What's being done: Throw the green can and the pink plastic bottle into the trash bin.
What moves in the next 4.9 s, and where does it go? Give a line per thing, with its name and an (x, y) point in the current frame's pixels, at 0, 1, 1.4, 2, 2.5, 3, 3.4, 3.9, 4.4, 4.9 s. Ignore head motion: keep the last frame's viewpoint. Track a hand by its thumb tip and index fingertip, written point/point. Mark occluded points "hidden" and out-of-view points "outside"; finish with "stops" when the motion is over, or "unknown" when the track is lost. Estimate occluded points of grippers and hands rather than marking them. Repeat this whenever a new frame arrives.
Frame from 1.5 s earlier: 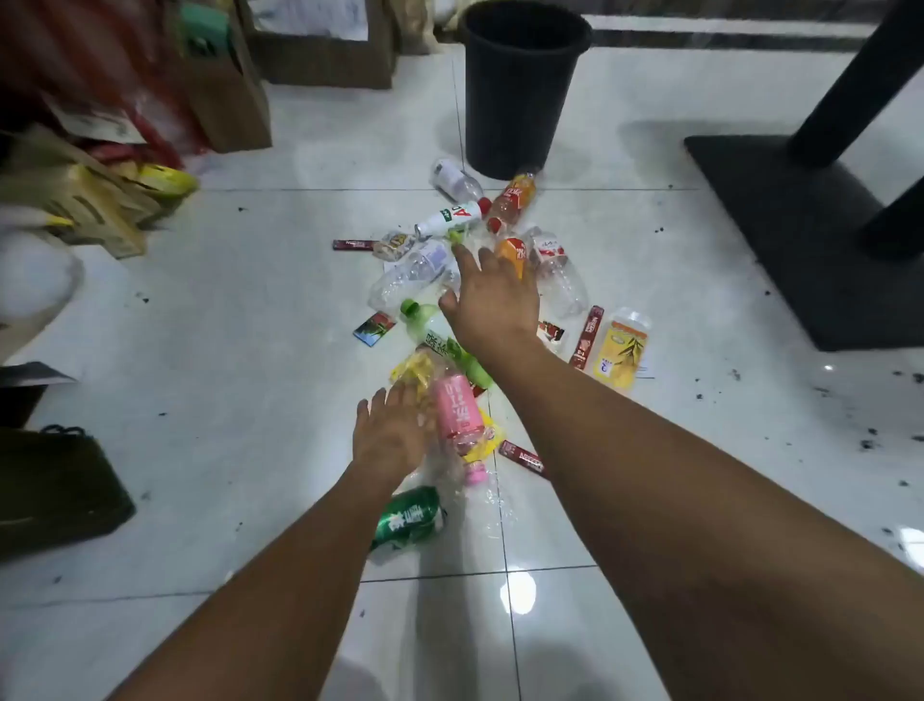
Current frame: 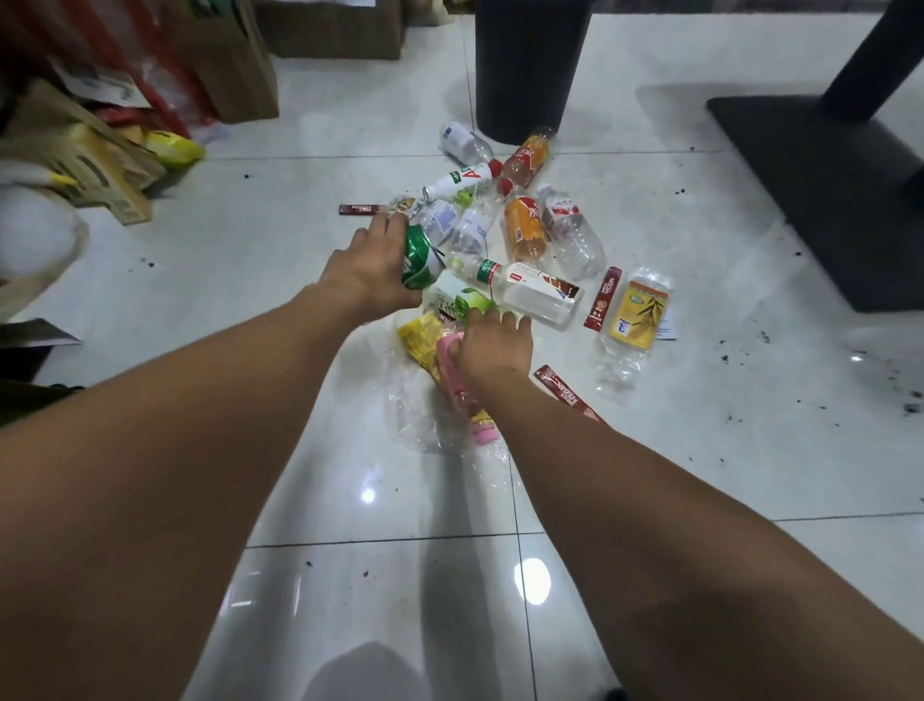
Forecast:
green soda can: (417, 257) (409, 287) (423, 230) outside hidden hidden hidden hidden hidden hidden
pink plastic bottle: (458, 379) (463, 348) (495, 256) outside hidden hidden hidden hidden hidden hidden
left hand: (419, 295)/(400, 223) (412, 320)/(400, 259) (423, 269)/(408, 196) outside unknown
right hand: (461, 333)/(479, 312) (455, 382)/(496, 339) (493, 297)/(536, 249) (568, 3)/outside unknown

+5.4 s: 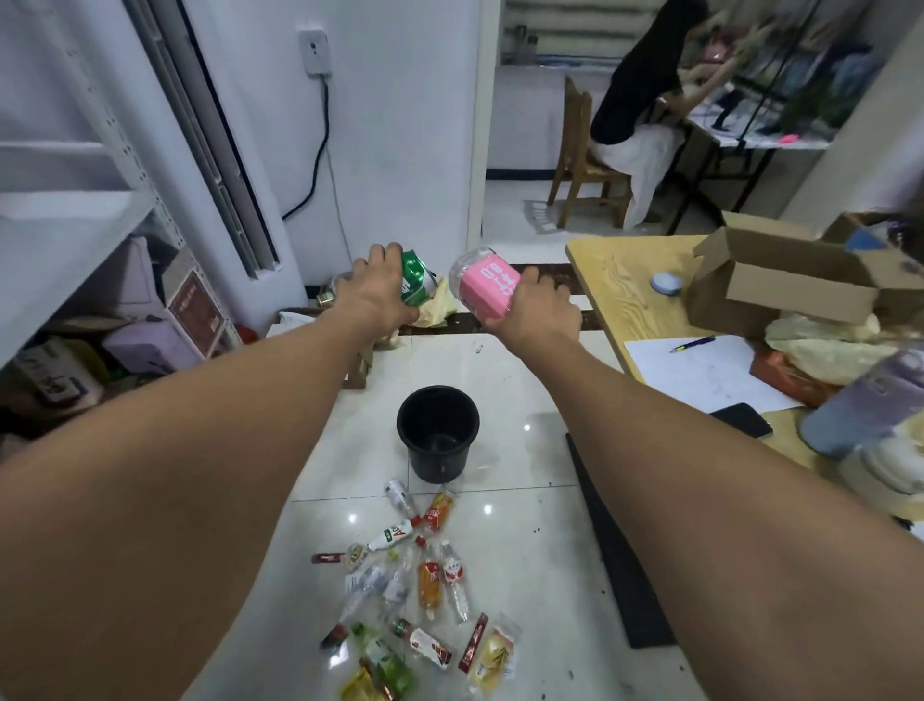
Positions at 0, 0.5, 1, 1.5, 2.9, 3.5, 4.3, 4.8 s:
green soda can: (414, 279) (406, 258) (366, 224) (361, 224) (444, 419) (428, 444) stops
pink plastic bottle: (489, 286) (475, 277) (412, 240) (407, 228) (457, 363) (446, 404) (437, 430) (443, 451)
left hand: (416, 314)/(396, 255) (404, 285)/(388, 234) (345, 238)/(342, 196) (335, 235)/(335, 196) (440, 414)/(438, 390) (432, 416)/(428, 403) (414, 389)/(410, 374) (418, 361)/(415, 346)
right hand: (485, 321)/(529, 281) (466, 302)/(503, 270) (381, 250)/(422, 230) (373, 234)/(412, 218) (449, 365)/(465, 354) (440, 399)/(455, 387) (429, 422)/(444, 410) (432, 371)/(442, 362)

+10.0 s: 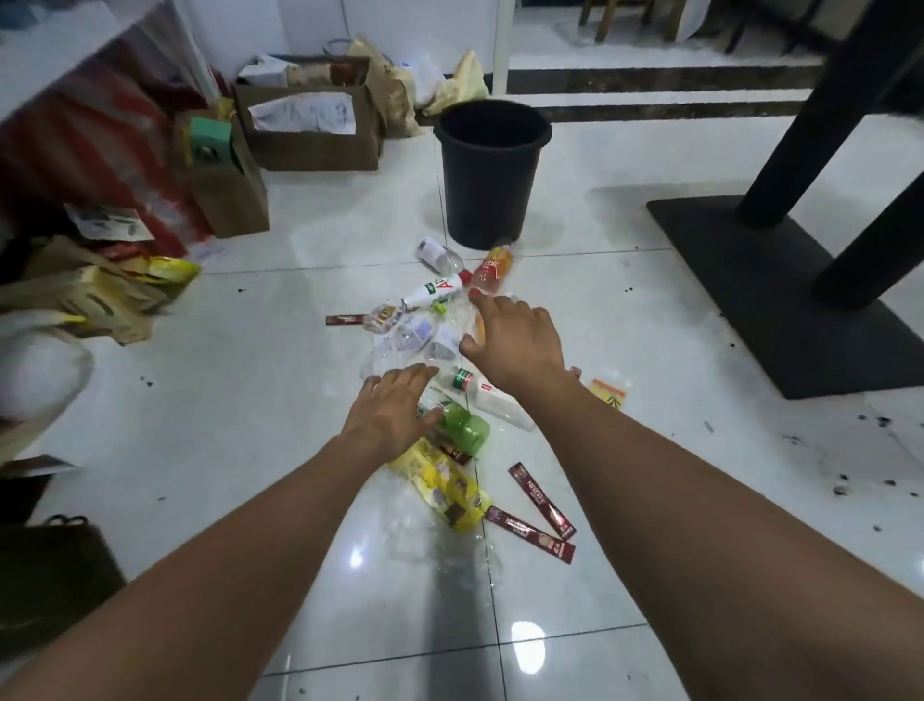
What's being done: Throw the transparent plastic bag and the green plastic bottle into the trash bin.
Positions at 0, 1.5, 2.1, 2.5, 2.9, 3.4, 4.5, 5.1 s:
transparent plastic bag: (426, 538) (368, 402) (379, 376) (375, 386) (383, 375) (394, 208) hidden hidden
green plastic tea bottle: (458, 425) (458, 425) (458, 425) (429, 407) (440, 370) (498, 168) hidden hidden
left hand: (440, 405)/(436, 361) (344, 412)/(339, 403) (351, 378)/(344, 344) (354, 383)/(348, 356) (353, 372)/(347, 347) (351, 189)/(358, 176) unknown
right hand: (463, 332)/(476, 292) (466, 420)/(477, 391) (423, 410)/(438, 378) (431, 427)/(448, 384) (440, 392)/(462, 356) (495, 215)/(530, 162) unknown

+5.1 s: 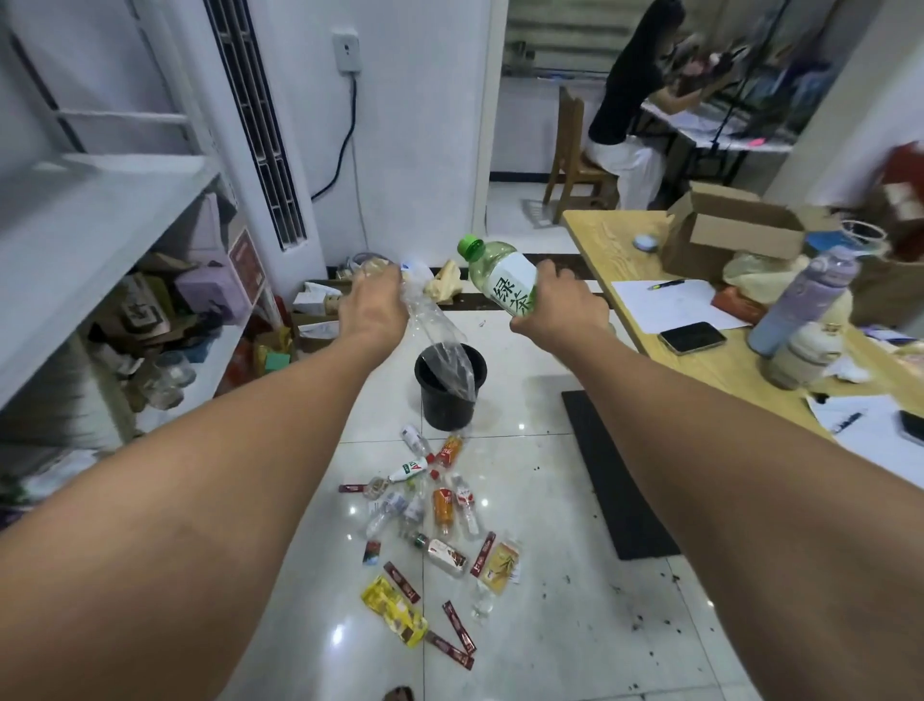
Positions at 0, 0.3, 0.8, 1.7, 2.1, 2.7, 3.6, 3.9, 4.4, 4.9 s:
transparent plastic bag: (445, 347) (427, 295) (410, 279) (474, 270) (458, 316) (455, 366) (441, 386) (441, 386) hidden hidden
green plastic tea bottle: (510, 280) (486, 242) (478, 234) (511, 227) (483, 285) (463, 353) (453, 359) (444, 360) (443, 388) hidden
left hand: (387, 294)/(392, 281) (375, 249)/(386, 241) (371, 247)/(376, 235) (455, 242)/(448, 228) (434, 305)/(435, 301) (451, 365)/(431, 357) (428, 368)/(430, 358) (418, 365)/(417, 360) (417, 369)/(414, 360) (407, 377)/(402, 366)
right hand: (514, 321)/(544, 279) (489, 279)/(518, 240) (482, 264)/(505, 229) (515, 250)/(529, 227) (485, 302)/(498, 283) (463, 365)/(474, 349) (454, 368)/(464, 351) (443, 370)/(455, 354) (447, 374)/(453, 363) (434, 378)/(436, 364)

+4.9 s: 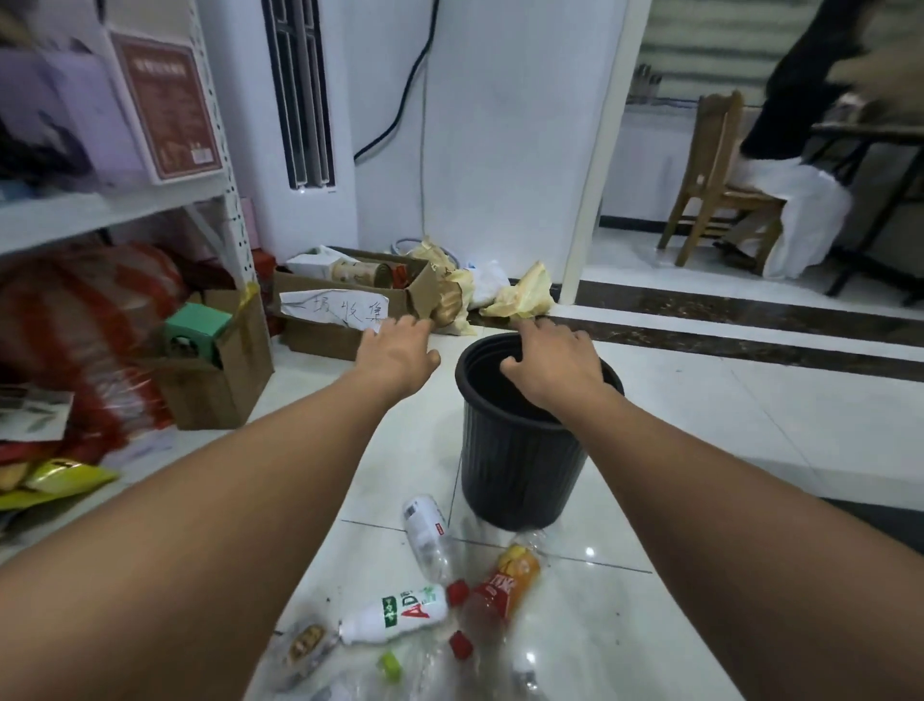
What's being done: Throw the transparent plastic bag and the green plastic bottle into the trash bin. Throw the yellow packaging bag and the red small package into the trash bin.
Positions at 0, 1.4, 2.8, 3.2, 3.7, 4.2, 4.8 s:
left hand: (433, 345)/(425, 323) outside/(372, 642) outside outside outside outside outside
right hand: (506, 353)/(516, 322) outside outside outside outside outside outside

